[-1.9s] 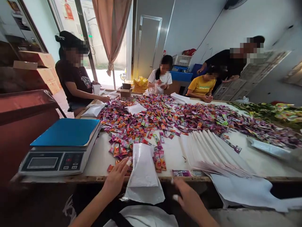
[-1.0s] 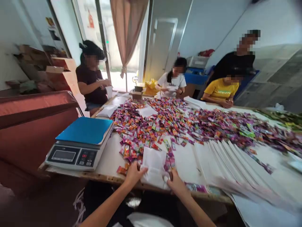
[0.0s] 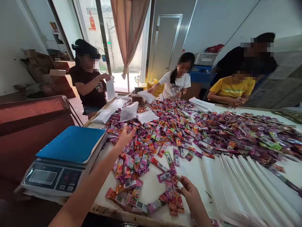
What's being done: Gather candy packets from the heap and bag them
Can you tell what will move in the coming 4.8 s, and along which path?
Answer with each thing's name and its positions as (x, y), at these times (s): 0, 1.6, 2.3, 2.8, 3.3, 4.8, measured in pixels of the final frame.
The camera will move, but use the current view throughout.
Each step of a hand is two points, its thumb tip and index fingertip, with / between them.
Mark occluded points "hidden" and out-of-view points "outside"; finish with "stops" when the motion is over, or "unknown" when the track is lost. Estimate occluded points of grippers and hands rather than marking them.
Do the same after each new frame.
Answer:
bunch of colorful candy packets: hidden hidden hidden (173, 160) (171, 153) (172, 162)
bunch of purple and green candy packets: hidden hidden hidden hidden (143, 143) (136, 163)
right hand: (177, 183)/(175, 176) (172, 201)/(164, 185) (184, 164)/(176, 157) (173, 156)/(173, 156) (168, 151)/(171, 151) (166, 164)/(170, 165)

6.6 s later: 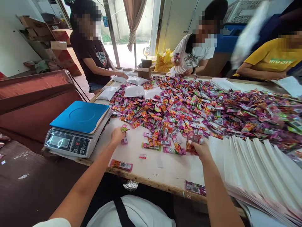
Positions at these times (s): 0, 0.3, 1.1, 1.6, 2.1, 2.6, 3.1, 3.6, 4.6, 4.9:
bunch of colorful candy packets: (194, 141) (202, 143) (174, 158) (185, 156) (169, 151) (178, 151) (165, 112) (157, 112) (180, 136) (168, 133)
bunch of purple and green candy packets: (124, 133) (120, 132) (145, 156) (139, 145) (140, 147) (140, 146) (150, 105) (148, 106) (144, 126) (142, 133)
left hand: (124, 132)/(122, 131) (123, 132)/(120, 131) (138, 157)/(143, 155) (135, 148)/(137, 147) (135, 147)/(140, 145) (137, 148)/(140, 145) (154, 108)/(152, 105) (153, 108)/(153, 105) unknown
right hand: (189, 141)/(192, 141) (194, 141)/(199, 143) (178, 161)/(174, 156) (183, 161)/(181, 155) (171, 155)/(167, 151) (176, 152)/(176, 148) (161, 111)/(163, 111) (156, 106)/(157, 106) (178, 139)/(179, 138) (172, 137)/(165, 132)

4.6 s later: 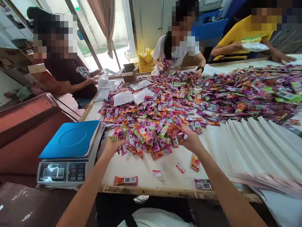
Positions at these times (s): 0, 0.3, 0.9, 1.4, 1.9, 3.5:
bunch of colorful candy packets: (178, 136) (167, 134) (192, 124) (170, 158) (180, 163) (169, 160)
bunch of purple and green candy packets: (140, 133) (140, 142) (117, 132) (132, 164) (129, 171) (143, 163)
right hand: (177, 139)/(177, 138) (172, 137)/(164, 134) (182, 128)/(186, 125) (166, 160)/(165, 158) (173, 165)/(174, 164) (158, 163)/(161, 156)

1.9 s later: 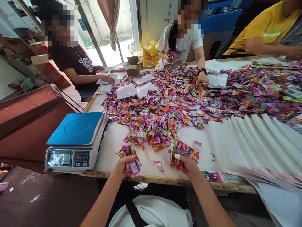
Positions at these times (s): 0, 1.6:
bunch of colorful candy packets: (180, 154) (170, 150)
bunch of purple and green candy packets: (130, 159) (144, 152)
left hand: (136, 158)/(136, 156) (153, 154)/(149, 153)
right hand: (173, 156)/(174, 155) (159, 152)/(162, 147)

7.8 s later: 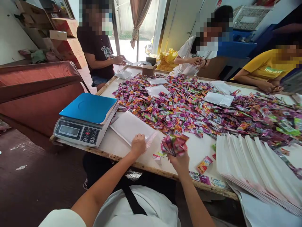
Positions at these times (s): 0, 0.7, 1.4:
bunch of colorful candy packets: (174, 145) (149, 144) hidden
left hand: (142, 141)/(144, 140) (142, 132)/(142, 134) (148, 137)/(150, 139)
right hand: (166, 149)/(172, 141) (154, 147)/(149, 140) (151, 141)/(152, 137)

